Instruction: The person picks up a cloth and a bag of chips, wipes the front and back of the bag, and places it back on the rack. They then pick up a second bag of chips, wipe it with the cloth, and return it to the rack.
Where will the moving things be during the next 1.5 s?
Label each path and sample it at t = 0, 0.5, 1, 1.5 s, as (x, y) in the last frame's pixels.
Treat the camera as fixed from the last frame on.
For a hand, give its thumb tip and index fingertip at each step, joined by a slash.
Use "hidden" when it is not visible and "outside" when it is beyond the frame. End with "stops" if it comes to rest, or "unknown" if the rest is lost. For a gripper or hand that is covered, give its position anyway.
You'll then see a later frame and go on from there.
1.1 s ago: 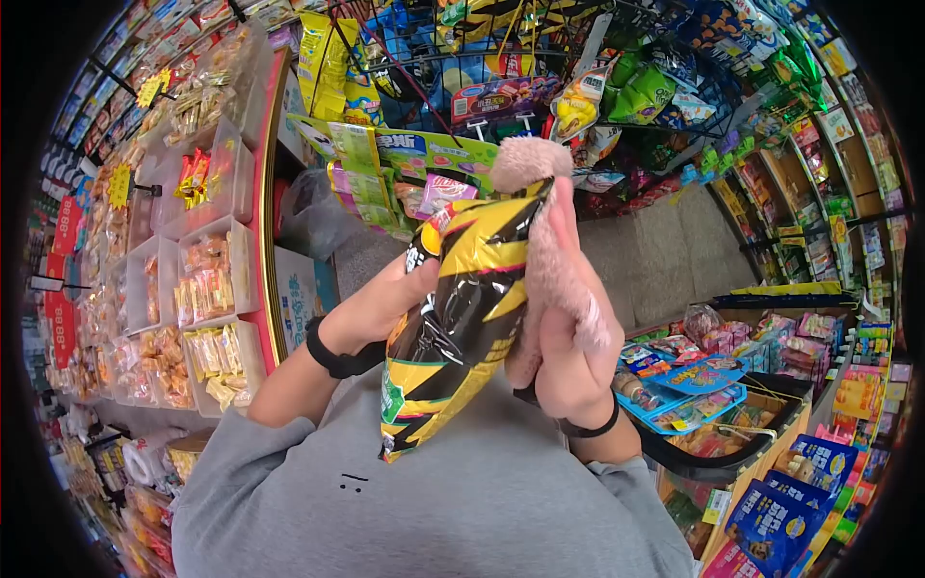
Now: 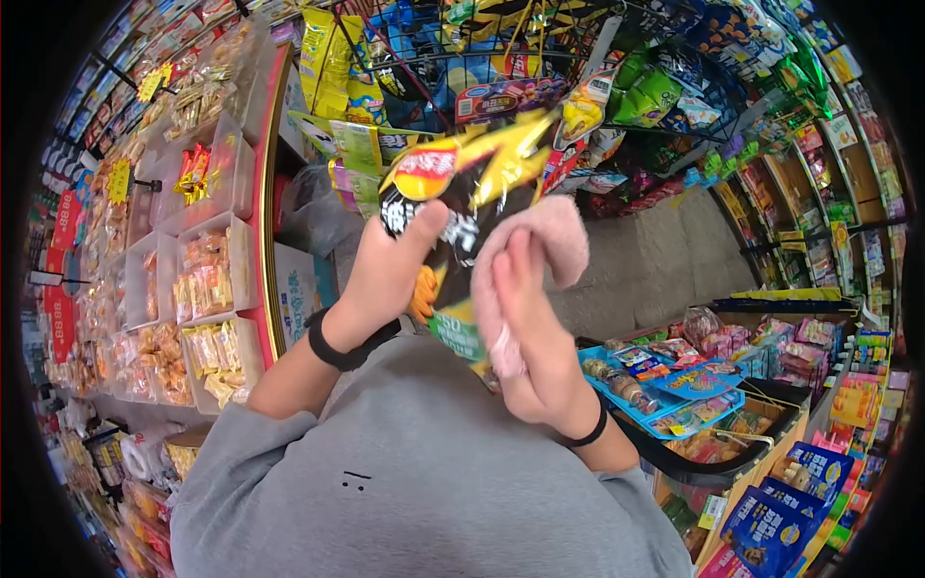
black and yellow chip bag: (462, 238) (459, 234) (434, 164) (437, 187)
pink cloth: (528, 253) (535, 218) (508, 311) (537, 326)
left hand: (436, 205)/(451, 193) (438, 195)/(448, 183) (389, 122)/(416, 122) (379, 153)/(421, 131)
right hand: (502, 338)/(497, 258) (517, 291)/(507, 210) (507, 386)/(476, 340) (582, 321)/(584, 242)

